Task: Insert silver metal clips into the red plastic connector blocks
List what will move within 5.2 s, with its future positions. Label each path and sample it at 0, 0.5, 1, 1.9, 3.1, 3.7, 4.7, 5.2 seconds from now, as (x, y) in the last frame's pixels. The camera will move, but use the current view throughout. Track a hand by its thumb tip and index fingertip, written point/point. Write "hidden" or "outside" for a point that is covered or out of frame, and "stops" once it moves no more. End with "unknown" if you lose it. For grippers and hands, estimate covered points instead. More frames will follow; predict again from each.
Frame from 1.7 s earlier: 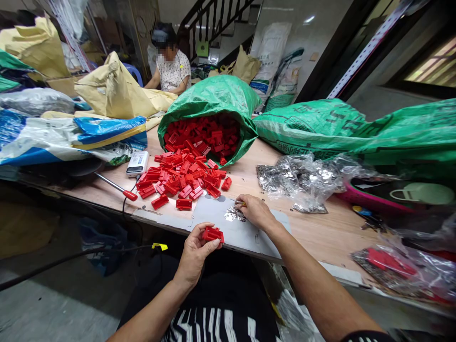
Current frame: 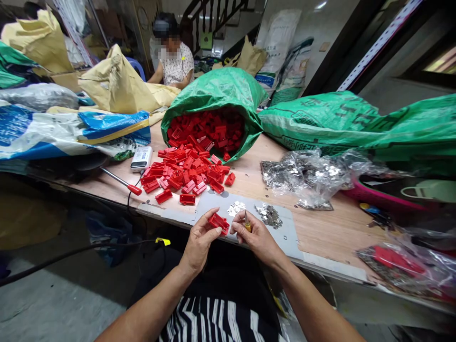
small yellow-handled screwdriver: (247, 224) (245, 227) (233, 225) (233, 225) (224, 227) stops
left hand: (221, 228)/(217, 207) (230, 240)/(228, 223) (219, 227)/(223, 212) (225, 234)/(223, 215) (218, 229)/(222, 214) stops
right hand: (231, 222)/(235, 225) (228, 231)/(235, 229) (236, 228)/(229, 225) (227, 228)/(231, 229) (228, 229)/(221, 226) stops

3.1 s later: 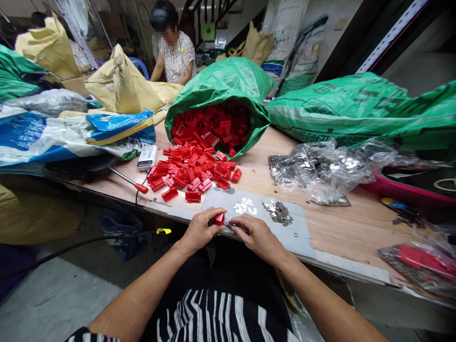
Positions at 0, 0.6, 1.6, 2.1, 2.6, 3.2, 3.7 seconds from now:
red plastic connector block: (219, 219) (219, 219) (218, 219) (218, 219) (217, 220) (229, 238) (237, 249)
left hand: (224, 227)/(228, 211) (224, 226)/(226, 215) (224, 226)/(226, 214) (224, 226)/(226, 214) (224, 227)/(225, 215) (224, 227)/(225, 232) (232, 236)/(232, 241)
right hand: (235, 226)/(227, 224) (231, 226)/(224, 226) (234, 227)/(227, 227) (233, 227)/(227, 226) (236, 228)/(229, 224) (240, 247)/(229, 231) (250, 250)/(236, 245)

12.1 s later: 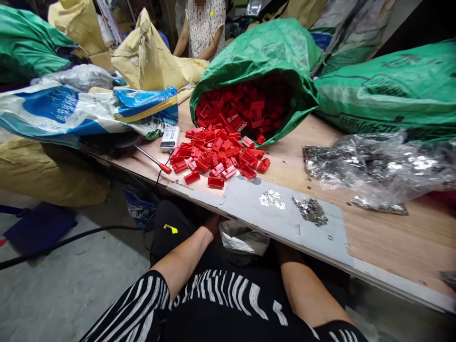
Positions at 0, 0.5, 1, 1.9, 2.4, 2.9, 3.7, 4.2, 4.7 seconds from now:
red plastic connector block: (216, 182) (216, 182) (216, 182) (216, 182) (216, 182) (216, 182) (219, 188) (229, 204) (236, 221)
white woven sack: (242, 239) (242, 234) (238, 246) (241, 261) (232, 253) (261, 282) stops
left hand: (222, 206)/(225, 205) (213, 194)/(216, 193) (207, 200)/(207, 199) (230, 261)/(238, 253) unknown

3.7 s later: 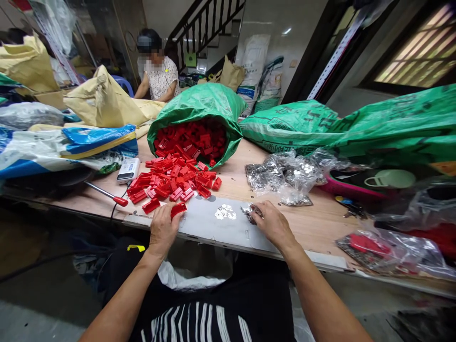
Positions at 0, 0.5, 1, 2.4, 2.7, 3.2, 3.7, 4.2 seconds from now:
red plastic connector block: (178, 210) (185, 223) (192, 237) (205, 242) (205, 246) (204, 247) (212, 261) (212, 261)
small silver metal clip: hidden hidden (241, 209) (228, 233) (214, 245) (218, 240) hidden hidden
left hand: (182, 212)/(179, 205) (183, 219)/(180, 214) (194, 232)/(190, 226) (213, 249)/(204, 233) (214, 253)/(207, 238) (213, 254)/(205, 240) (217, 263)/(217, 251) (221, 269)/(216, 253)
right hand: (253, 213)/(251, 208) (250, 213)/(248, 212) (247, 211)/(245, 212) (232, 231)/(232, 233) (218, 245)/(217, 248) (221, 241)/(217, 241) (214, 254)/(223, 251) (221, 260)/(222, 253)

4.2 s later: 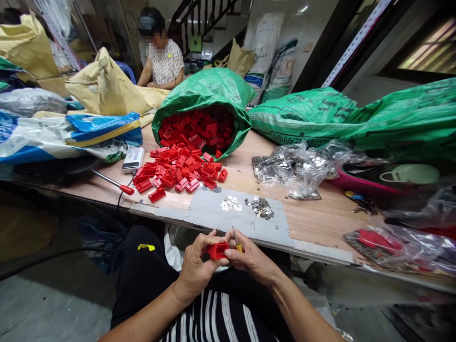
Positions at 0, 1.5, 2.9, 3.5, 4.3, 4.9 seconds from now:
red plastic connector block: (218, 251) (207, 236) (210, 225) (205, 216) stops
small yellow-handled screwdriver: (238, 244) hidden (233, 221) (224, 218) (217, 221) (217, 221)
left hand: (227, 258)/(223, 243) (214, 241)/(205, 230) (217, 232)/(211, 214) (211, 222)/(211, 210) stops
right hand: (228, 249)/(228, 243) (240, 201)/(238, 200) (218, 221)/(222, 222) (225, 221)/(218, 214) (222, 223)/(215, 223) (221, 222)/(216, 224)

